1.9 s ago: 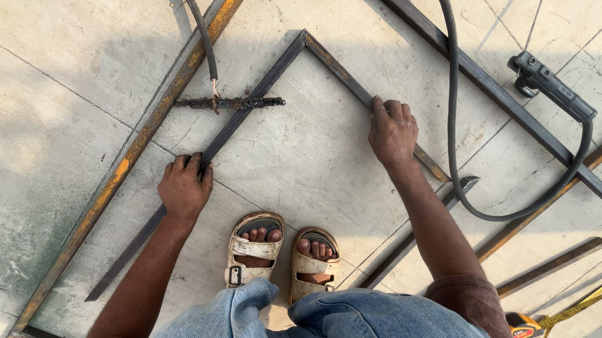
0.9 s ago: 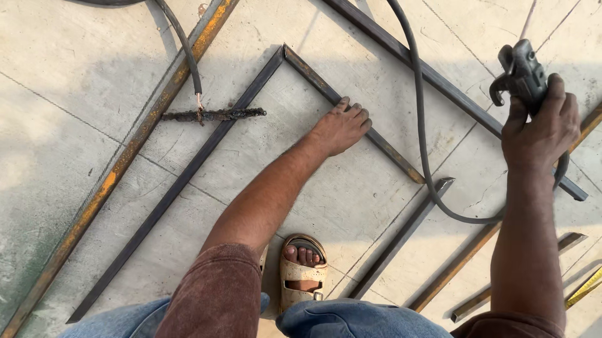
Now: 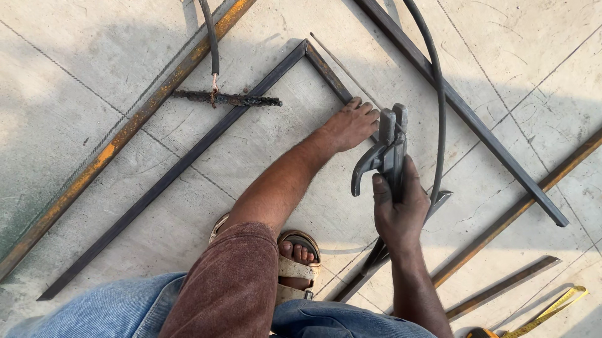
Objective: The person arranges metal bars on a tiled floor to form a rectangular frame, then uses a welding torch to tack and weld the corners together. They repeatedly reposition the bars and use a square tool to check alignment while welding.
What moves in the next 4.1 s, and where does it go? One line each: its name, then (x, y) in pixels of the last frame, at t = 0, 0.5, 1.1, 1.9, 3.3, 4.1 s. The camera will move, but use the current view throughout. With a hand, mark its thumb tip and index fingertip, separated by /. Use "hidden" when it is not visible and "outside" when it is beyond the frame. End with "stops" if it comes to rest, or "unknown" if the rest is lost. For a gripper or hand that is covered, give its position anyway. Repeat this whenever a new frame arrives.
black welding electrode holder: (391, 158) (391, 160) (386, 161) (382, 161) (400, 169) (396, 163)
left hand: (357, 130)/(368, 125) (358, 130)/(372, 124) (354, 132)/(360, 127) (356, 132)/(362, 124) (359, 128)/(370, 122) (285, 127)/(271, 114)
right hand: (376, 177)/(403, 155) (378, 178)/(402, 157) (375, 180)/(396, 158) (371, 179)/(392, 157) (387, 188)/(411, 166) (387, 183)/(409, 157)

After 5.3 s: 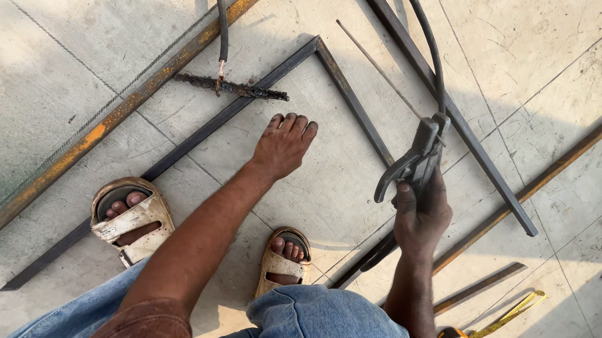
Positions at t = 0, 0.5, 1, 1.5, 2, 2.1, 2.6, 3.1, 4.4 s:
black welding electrode holder: (420, 166) (406, 175) (403, 174) (409, 179) (390, 170) (389, 168) (382, 179) (391, 172) (392, 170)
left hand: (298, 141)/(311, 120) (352, 119)/(359, 110) (350, 120)/(359, 109) (349, 121)/(358, 109) (350, 119)/(356, 109) (351, 119)/(356, 109) (352, 122)/(360, 110) stops
right hand: (403, 184)/(426, 161) (390, 191)/(412, 172) (387, 191)/(410, 171) (392, 196)/(415, 176) (376, 187)/(398, 167) (375, 186)/(398, 166) (373, 193)/(397, 170) (380, 186)/(403, 166) (377, 185)/(402, 166)

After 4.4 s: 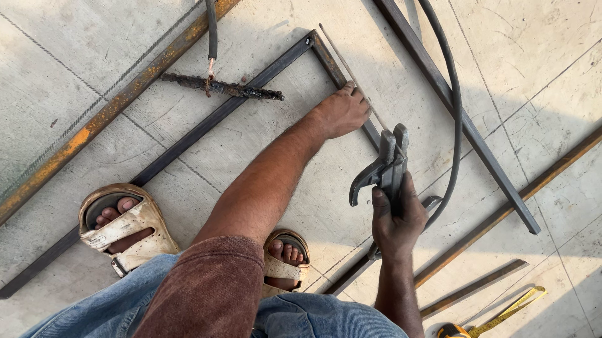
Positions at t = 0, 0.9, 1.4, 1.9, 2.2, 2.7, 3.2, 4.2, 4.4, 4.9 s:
black welding electrode holder: (391, 173) (368, 186) (387, 172) (385, 171) (385, 171) (394, 171) (393, 171) (392, 171) (388, 171) (386, 171)
right hand: (376, 189)/(401, 168) (364, 200)/(389, 176) (374, 189)/(398, 167) (373, 188)/(396, 165) (374, 187)/(397, 166) (380, 187)/(404, 166) (380, 188)/(403, 167) (380, 189)/(404, 167) (376, 189)/(400, 167) (375, 189)/(399, 167)

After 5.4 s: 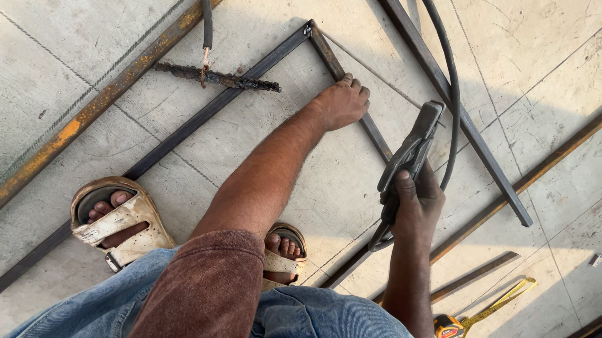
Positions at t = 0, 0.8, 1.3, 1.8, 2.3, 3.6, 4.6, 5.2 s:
black welding electrode holder: (409, 158) (382, 164) (379, 170) (386, 163) (385, 164) (397, 163) (468, 280) (478, 285)
long dark mitred metal bar: (344, 269) (344, 269) (344, 269) (344, 269) (344, 269) (344, 269) (344, 269) (357, 253)
left hand: (344, 111)/(355, 97) (343, 110)/(350, 98) (342, 113)/(353, 99) (344, 112)/(353, 99) (349, 110)/(350, 101) (344, 112)/(355, 97) (338, 106)/(356, 95) (353, 129)/(363, 104)
right hand: (393, 177)/(409, 155) (371, 182)/(396, 159) (370, 187)/(394, 163) (375, 181)/(400, 159) (373, 183)/(398, 160) (382, 181)/(406, 161) (455, 288)/(474, 286) (385, 244)/(395, 246)

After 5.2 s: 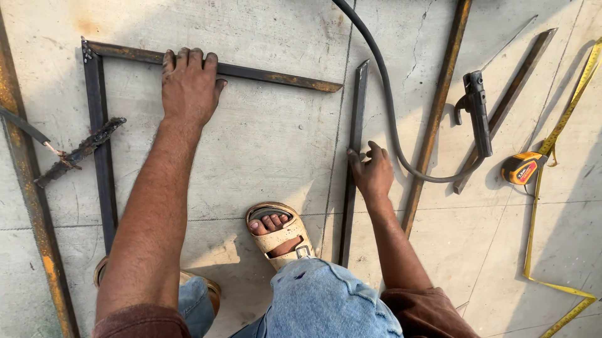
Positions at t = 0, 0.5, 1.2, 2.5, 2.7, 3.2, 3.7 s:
short rusty mitred metal bar: (214, 68) (214, 70) (224, 78) (224, 70) stops
long dark mitred metal bar: (353, 174) (330, 199) (332, 198) (316, 195) (319, 194) stops
left hand: (226, 85)/(209, 56) (262, 87)/(259, 70) (255, 91)/(261, 71) (251, 84)/(247, 64) stops
right hand: (357, 151)/(372, 144) (331, 182)/(339, 183) (328, 172)/(338, 174) (317, 172)/(328, 174) (317, 174)/(327, 176) (319, 171)/(330, 172) (320, 171)/(331, 171)

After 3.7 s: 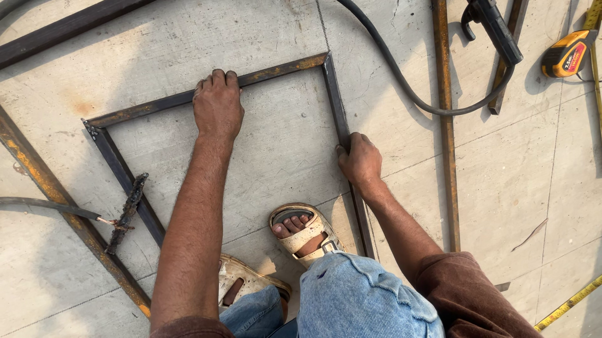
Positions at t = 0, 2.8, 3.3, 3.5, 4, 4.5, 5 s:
short rusty mitred metal bar: (208, 91) hidden hidden hidden (193, 93) stops
long dark mitred metal bar: (349, 167) hidden hidden hidden (336, 199) stops
metal try square: hidden hidden hidden hidden hidden outside (496, 316)
left hand: (238, 91)/(228, 74) outside outside outside outside (341, 209)/(368, 182) (418, 219)/(442, 202)

